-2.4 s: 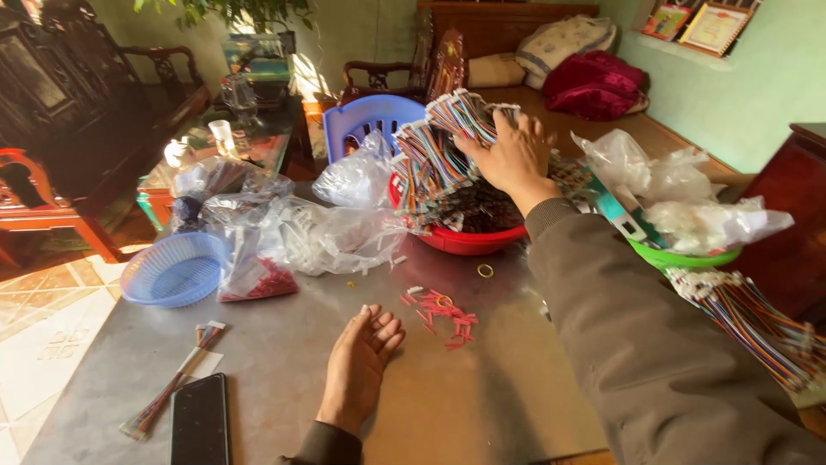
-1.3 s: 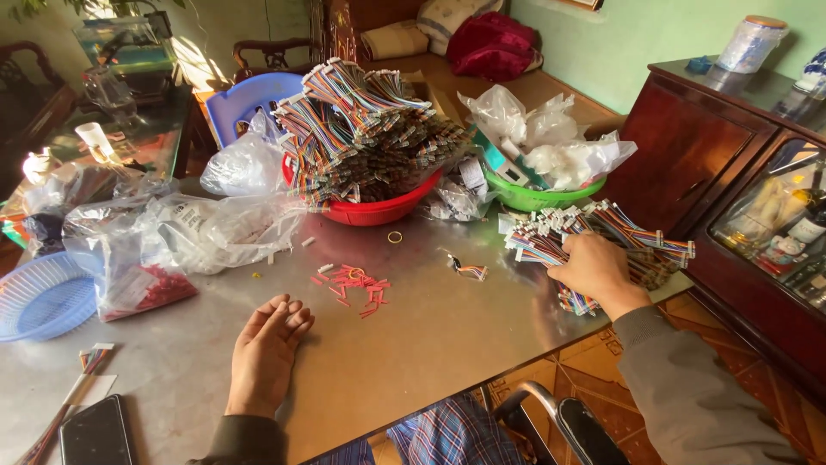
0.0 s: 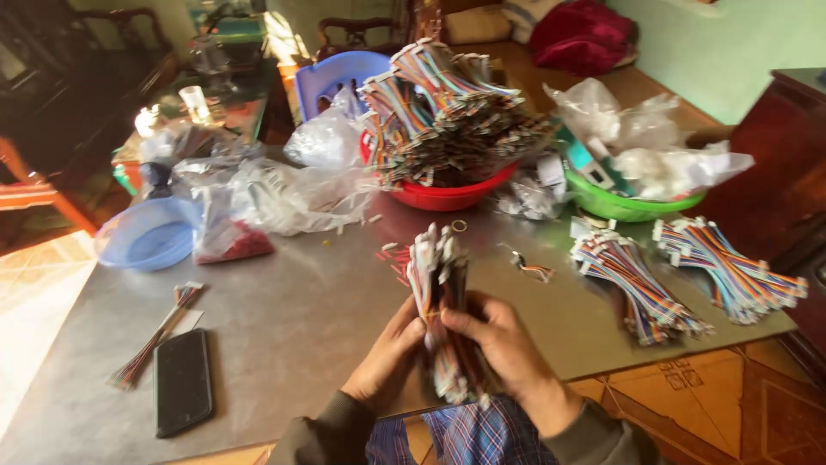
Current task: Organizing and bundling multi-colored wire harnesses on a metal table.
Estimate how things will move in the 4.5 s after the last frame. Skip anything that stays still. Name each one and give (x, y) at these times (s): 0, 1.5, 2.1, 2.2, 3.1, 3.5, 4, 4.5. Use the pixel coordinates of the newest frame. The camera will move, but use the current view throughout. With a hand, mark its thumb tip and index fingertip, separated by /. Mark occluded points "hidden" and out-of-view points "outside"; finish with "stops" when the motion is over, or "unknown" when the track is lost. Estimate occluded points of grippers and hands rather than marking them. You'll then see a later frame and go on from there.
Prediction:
bundle of multi-colored wire harnesses: (445, 316) (447, 359) (409, 318) (435, 320) (531, 270) (522, 274) stops
short wire piece with white connector: (529, 265) (529, 265) (529, 265) (529, 265) (551, 254) (559, 250) (445, 305) (435, 325)
yellow rubber band: (432, 313) (501, 280) hidden hidden hidden hidden hidden hidden
left hand: (422, 323)/(448, 284) (448, 413)/(439, 386) (426, 330)/(417, 323) (456, 337)/(444, 307) (411, 310)/(409, 299) (406, 304)/(406, 295) (375, 294)/(369, 278) (373, 294)/(369, 280)
right hand: (443, 317)/(438, 306) (547, 271)/(509, 239) (471, 305)/(458, 300) (427, 342)/(414, 312) (487, 262)/(535, 252) (575, 260)/(560, 253) (448, 322)/(452, 325) (436, 270)/(437, 282)

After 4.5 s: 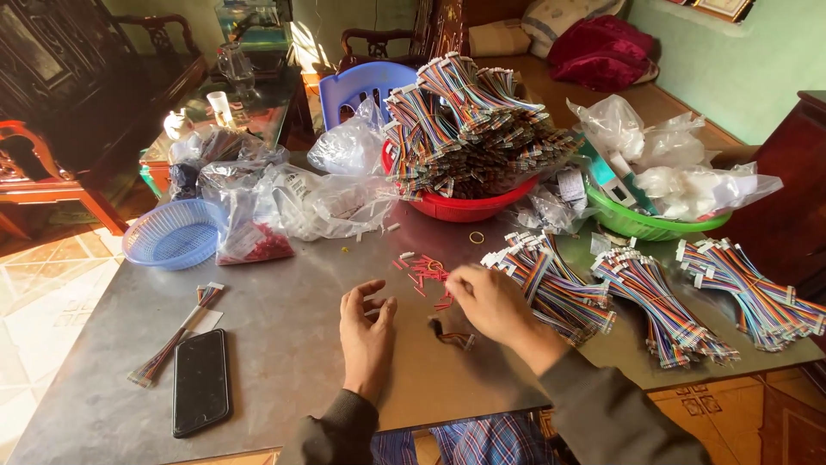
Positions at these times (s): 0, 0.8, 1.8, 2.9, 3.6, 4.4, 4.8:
short wire piece with white connector: (449, 335) (449, 335) (449, 335) hidden hidden (485, 287) (443, 327)
yellow rubber band: hidden hidden (429, 285) (428, 243) stops
single rainbow wire harness: hidden (516, 304) hidden (507, 314) (494, 324) (439, 299) (444, 341)
left hand: (389, 303)/(386, 288) (376, 303)/(379, 285) (420, 301)/(417, 307) (401, 305)/(400, 294) (464, 361)/(468, 352) (443, 350)/(436, 327) (404, 310)/(418, 299)
right hand: (453, 282)/(453, 293) (433, 293)/(412, 270) (439, 281)/(440, 274) (551, 267)/(551, 282) (520, 329)/(561, 301) (467, 293)/(471, 293) (434, 350)/(419, 344)

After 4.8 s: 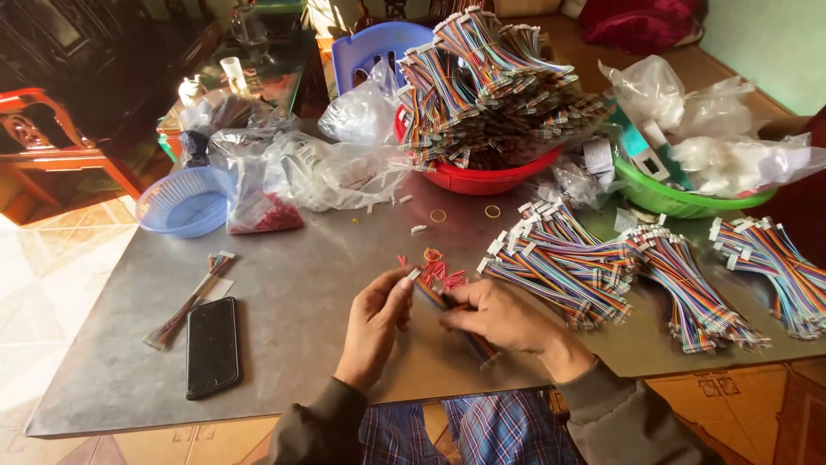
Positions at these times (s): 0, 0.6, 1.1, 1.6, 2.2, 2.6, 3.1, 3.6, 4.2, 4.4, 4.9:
short wire piece with white connector: (448, 300) (491, 261) (514, 239) (482, 276) (472, 280) (475, 282) (466, 292) (458, 299) (453, 305) (467, 283) (456, 297)
single rainbow wire harness: (449, 314) (394, 238) (414, 227) (424, 236) (434, 246) (459, 256) (443, 275) (440, 291) (432, 290) (435, 286) (438, 294)
left hand: (408, 282)/(424, 271) (377, 269)/(387, 274) (396, 279)/(401, 271) (403, 284)/(402, 271) (398, 279)/(397, 268) (410, 287)/(410, 271) (418, 288)/(421, 273) (429, 294)/(433, 280) (426, 293)/(429, 288) (413, 293)/(414, 285) (428, 297)/(428, 287)
right hand: (438, 323)/(423, 317) (466, 301)/(472, 290) (494, 245)/(488, 249) (461, 294)/(468, 286) (447, 284)/(440, 284) (440, 286)/(434, 281) (446, 290)/(438, 267) (447, 303)/(432, 282) (437, 308)/(420, 283) (444, 285)/(462, 299) (452, 301)/(471, 314)

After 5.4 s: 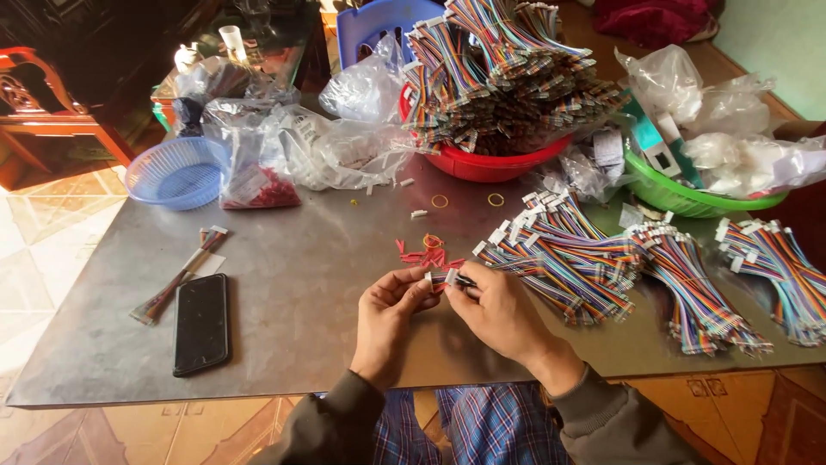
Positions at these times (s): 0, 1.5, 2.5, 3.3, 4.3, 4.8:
short wire piece with white connector: (461, 280) (455, 295) (447, 289) (453, 290) (498, 258) (485, 279)
single rainbow wire harness: (440, 279) (439, 283) (486, 276) (489, 274) (383, 309) (331, 293)
left hand: (427, 282)/(427, 271) (430, 285)/(429, 283) (434, 288)/(433, 282) (441, 292)/(443, 287) (373, 265)/(353, 226) (435, 291)/(421, 244)
right hand: (443, 287)/(456, 298) (436, 300)/(428, 280) (446, 292)/(463, 311) (454, 293)/(474, 311) (483, 279)/(491, 260) (466, 298)/(469, 291)

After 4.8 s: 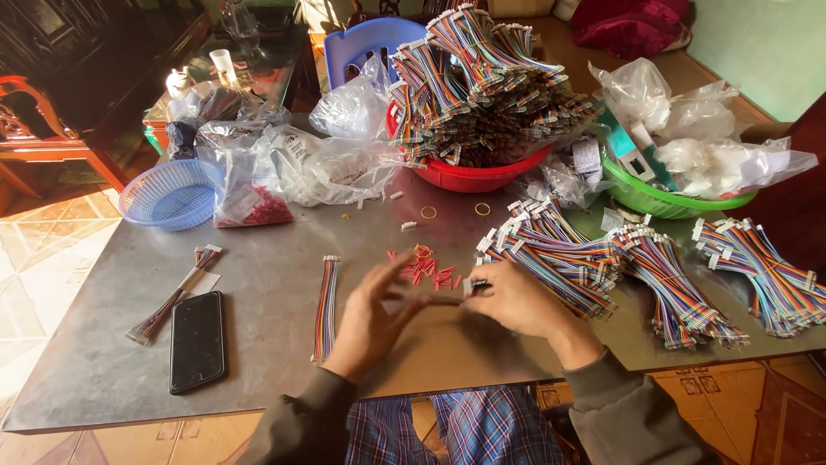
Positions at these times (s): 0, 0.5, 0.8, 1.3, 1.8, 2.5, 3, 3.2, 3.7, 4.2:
short wire piece with white connector: (476, 287) (468, 277) (482, 264) (472, 280) (444, 302) (443, 301) (440, 296) (445, 283) (446, 292) (440, 297)
single rainbow wire harness: (441, 301) (436, 320) (448, 292) (453, 254) (438, 281) (447, 288) (448, 281) (398, 290) (408, 292) (458, 275)
left hand: (428, 300)/(413, 255) (399, 290)/(399, 285) (401, 297)/(397, 281) (401, 285)/(401, 271) (422, 296)/(426, 285) stops
right hand: (459, 306)/(462, 299) (472, 285)/(470, 277) (480, 270)/(473, 258) (449, 281)/(442, 276) (443, 305)/(427, 286) (423, 302)/(421, 289) (430, 303)/(418, 284) (426, 302)/(429, 281) (438, 296)/(451, 308) (438, 299)/(452, 314)

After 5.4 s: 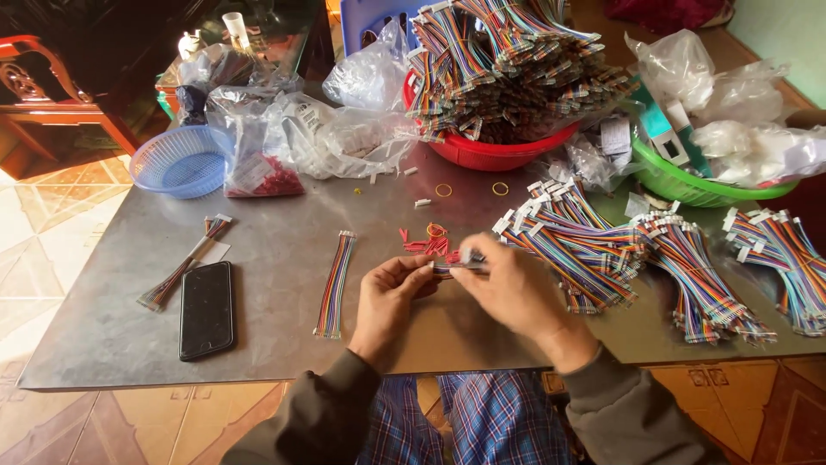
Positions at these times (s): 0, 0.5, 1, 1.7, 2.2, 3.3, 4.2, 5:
short wire piece with white connector: (475, 260) (480, 262) (570, 231) (483, 256) (479, 272) (462, 281) (458, 272) (458, 280)
single rainbow wire harness: (454, 267) (425, 286) (349, 271) stops
single rainbow wire harness: hidden hidden hidden (438, 292) (425, 277) (450, 270) (474, 262) (491, 257)
left hand: (431, 268)/(432, 260) (409, 258)/(402, 233) (405, 255)/(404, 234) (391, 265)/(411, 256) (371, 259)/(385, 238) (437, 271)/(438, 256) (440, 268)/(440, 260) (451, 276)/(451, 267)
right hand: (460, 271)/(466, 262) (461, 280)/(468, 270) (558, 245)/(570, 242) (477, 265)/(471, 257) (491, 274)/(486, 270) (463, 282)/(446, 258) (442, 288)/(436, 264) (454, 283)/(464, 295)

